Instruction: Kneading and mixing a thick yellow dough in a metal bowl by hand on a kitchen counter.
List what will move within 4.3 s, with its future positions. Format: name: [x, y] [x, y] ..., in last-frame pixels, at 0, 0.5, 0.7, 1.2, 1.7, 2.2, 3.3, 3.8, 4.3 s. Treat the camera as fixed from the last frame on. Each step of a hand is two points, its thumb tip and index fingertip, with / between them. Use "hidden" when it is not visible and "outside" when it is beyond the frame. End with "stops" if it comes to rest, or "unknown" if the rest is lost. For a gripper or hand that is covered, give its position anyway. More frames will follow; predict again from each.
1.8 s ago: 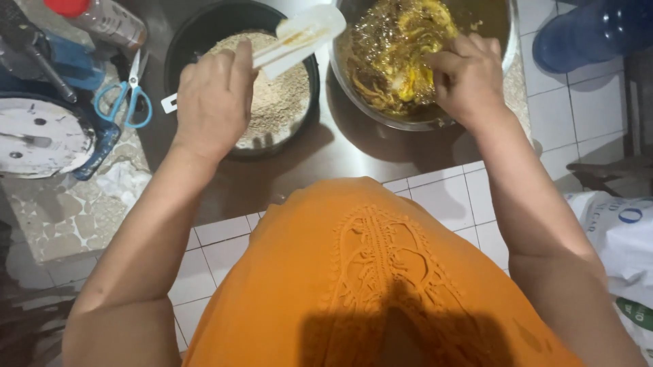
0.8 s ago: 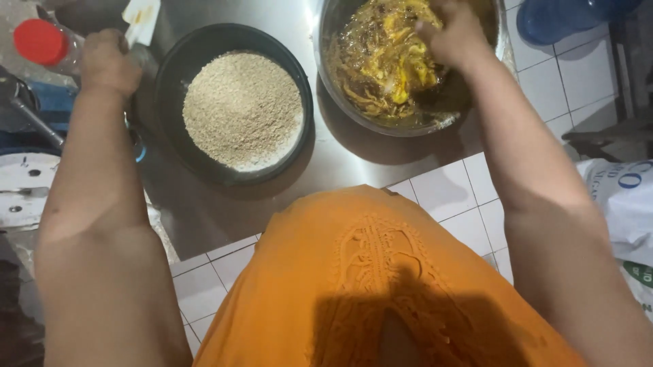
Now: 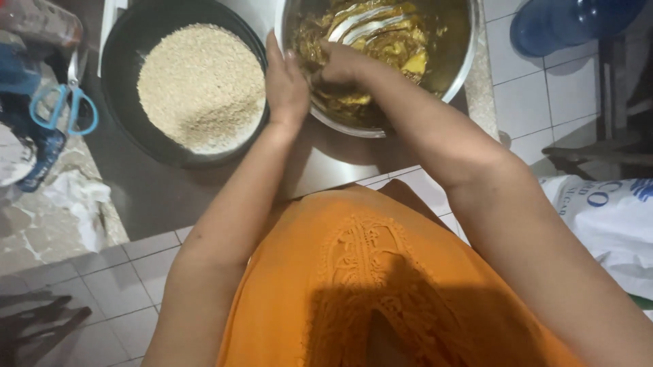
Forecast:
white spatula: [108, 20] [108, 20] [108, 20] [108, 20] [119, 11] [40, 9] outside stops
steel mixing bowl: [377, 49] [383, 59] [386, 53] [389, 57] [396, 49] [382, 58] stops
thick yellow dough: [377, 53] [365, 68] [355, 66] [370, 78] [373, 68] [363, 69] [361, 68] [372, 67] [372, 67]
left hand: [288, 52]/[271, 30] [290, 38]/[277, 15] [293, 28]/[284, 4] [309, 5]/outside [133, 34]/[110, 24] [66, 43]/[47, 24] [153, 52]/[141, 31] [332, 66]/[334, 59] [367, 67]/[364, 55]
right hand: [313, 84]/[321, 37] [363, 89]/[344, 89] [343, 26]/[349, 29] [338, 109]/[330, 73] [360, 54]/[372, 60] [364, 89]/[357, 76] [368, 53]/[372, 56] [365, 61]/[357, 56] [367, 61]/[369, 59]

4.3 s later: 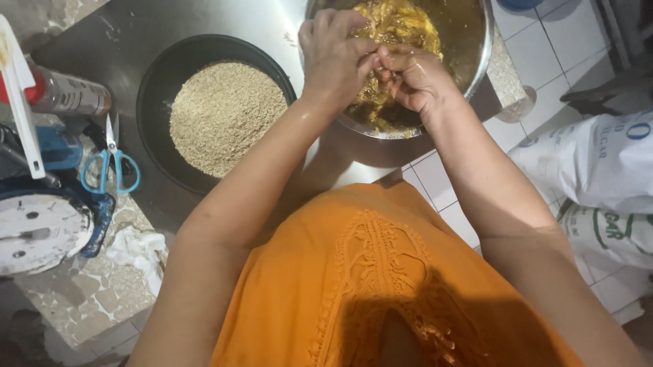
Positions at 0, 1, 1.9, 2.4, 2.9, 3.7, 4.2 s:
steel mixing bowl: [398, 51] [398, 51] [398, 51] [398, 51] [414, 51] [416, 68] [418, 69]
thick yellow dough: [393, 53] [378, 67] [390, 61] [379, 70] [404, 51] [411, 68] [388, 86]
left hand: [381, 60]/[376, 49] [160, 126]/[170, 136] [133, 268]/[139, 258] [333, 133]/[325, 124] [332, 93]/[332, 101] [332, 86]/[328, 82] [327, 78]/[326, 70]
right hand: [377, 55]/[379, 52] [372, 112]/[372, 105] [348, 92]/[350, 50] [374, 13]/outside [368, 118]/[353, 107] [378, 96]/[358, 99] [358, 54]/[355, 67]

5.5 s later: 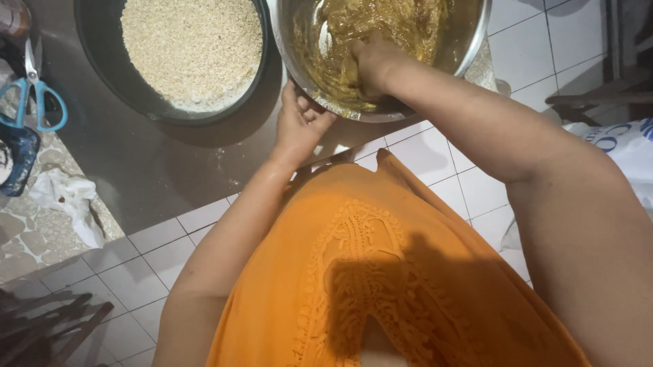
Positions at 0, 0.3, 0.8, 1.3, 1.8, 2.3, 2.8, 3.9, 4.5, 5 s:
steel mixing bowl: [382, 41] [383, 41] [381, 29] [378, 23] [373, 33] [376, 52] [377, 24] [374, 34] stops
thick yellow dough: [377, 35] [378, 35] [363, 47] [375, 32] [347, 37] [352, 44] [348, 50] [385, 55] [351, 59] [356, 43]
left hand: [336, 112]/[299, 74] [341, 102]/[304, 70] [272, 6]/[275, 24] [279, 17]/[273, 32] [279, 17]/[276, 28] [286, 13]/[284, 23] [285, 11]/[286, 14] outside stops
right hand: [369, 94]/[354, 54] [363, 100]/[350, 57] [332, 25]/[360, 35] [338, 49]/[338, 48] [349, 69]/[359, 80] [329, 71]/[323, 87] outside [309, 56]/[310, 52] [358, 15]/[363, 11] [332, 78]/[362, 72]

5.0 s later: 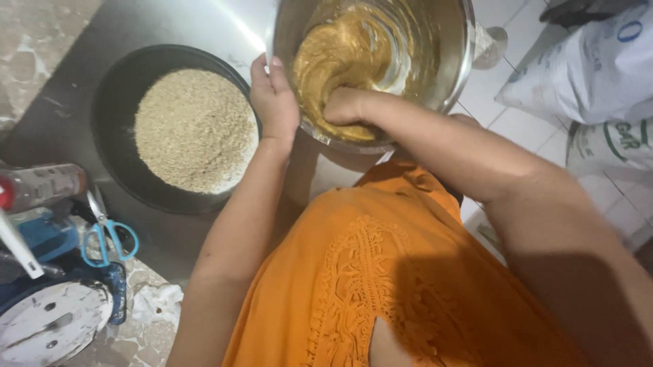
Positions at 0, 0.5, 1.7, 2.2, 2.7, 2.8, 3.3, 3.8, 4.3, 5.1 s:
steel mixing bowl: [370, 56] [377, 53] [370, 68] [375, 67] [379, 67] [379, 71] [386, 76] [381, 73] stops
thick yellow dough: [345, 67] [357, 69] [354, 88] [363, 72] [350, 89] [363, 93] [371, 66] stops
left hand: [273, 62]/[271, 55] [278, 59]/[275, 51] [278, 72]/[277, 66] [279, 65]/[279, 57] [278, 56]/[277, 45] [275, 52]/[274, 43] [280, 21]/[289, 30] [303, 111]/[284, 94] [285, 91]/[275, 76] [279, 78]/[275, 65]
right hand: [337, 107]/[360, 88] [349, 54]/[363, 37] [387, 97]/[378, 57] [335, 102]/[330, 70] [306, 54]/[304, 49] [306, 76]/[308, 73] [358, 111]/[329, 119] [315, 110]/[314, 112] [314, 98]/[307, 106] [316, 108]/[306, 108]

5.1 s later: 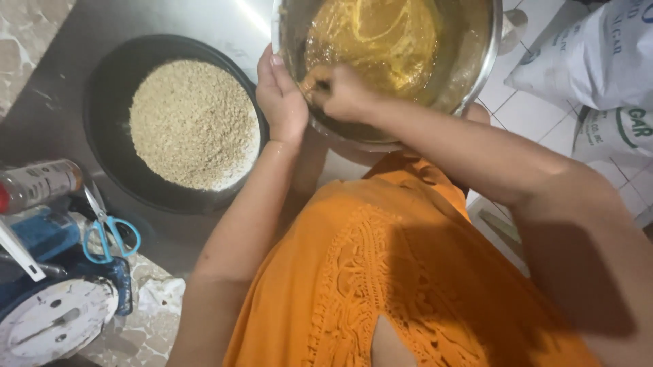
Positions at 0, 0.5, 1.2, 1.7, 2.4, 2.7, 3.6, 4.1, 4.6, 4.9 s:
thick yellow dough: [371, 45] [372, 45] [379, 62] [361, 79] [356, 57] [358, 71] [367, 57] [366, 56] [361, 73] [354, 62]
left hand: [275, 61]/[270, 46] [270, 48]/[266, 34] [269, 26]/[279, 18] [278, 39]/[281, 34] [277, 37]/[284, 35] [278, 36]/[282, 27] stops
right hand: [315, 94]/[304, 94] [321, 97]/[323, 106] [335, 98]/[307, 91] [356, 39]/[374, 6] [325, 100]/[323, 107] [361, 12]/outside [311, 53]/[300, 51] [315, 61]/[311, 69] [376, 66]/[390, 43] [341, 93]/[338, 62]

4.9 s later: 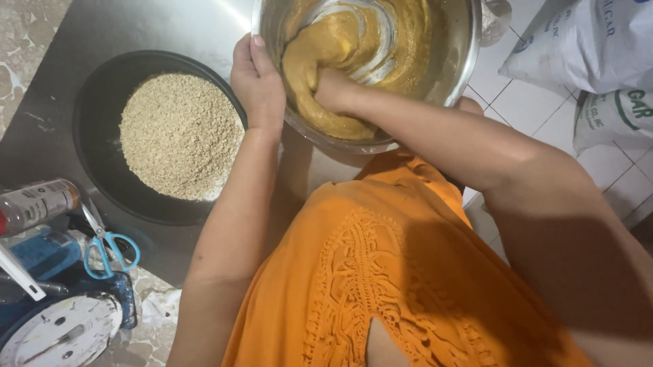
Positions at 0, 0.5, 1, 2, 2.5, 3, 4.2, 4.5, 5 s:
steel mixing bowl: [365, 55] [366, 54] [365, 54] [366, 51] [369, 53] [367, 52] [368, 40] stops
thick yellow dough: [337, 63] [349, 73] [338, 56] [356, 58] [355, 64] [353, 61] [364, 39] [362, 66] [361, 50]
left hand: [255, 41]/[263, 36] [254, 41]/[263, 34] [254, 41]/[267, 39] [255, 40]/[268, 35] [258, 39]/[266, 31] [258, 38]/[262, 33] [259, 39]/[262, 28] [261, 40]/[253, 30] [263, 39]/[250, 30]
right hand: [327, 95]/[322, 65] [357, 30]/[354, 20] [337, 114]/[331, 121] [310, 108]/[312, 112] [340, 94]/[310, 59] [344, 88]/[360, 62] [315, 108]/[310, 99] [332, 31]/[321, 2] [331, 99]/[325, 76]

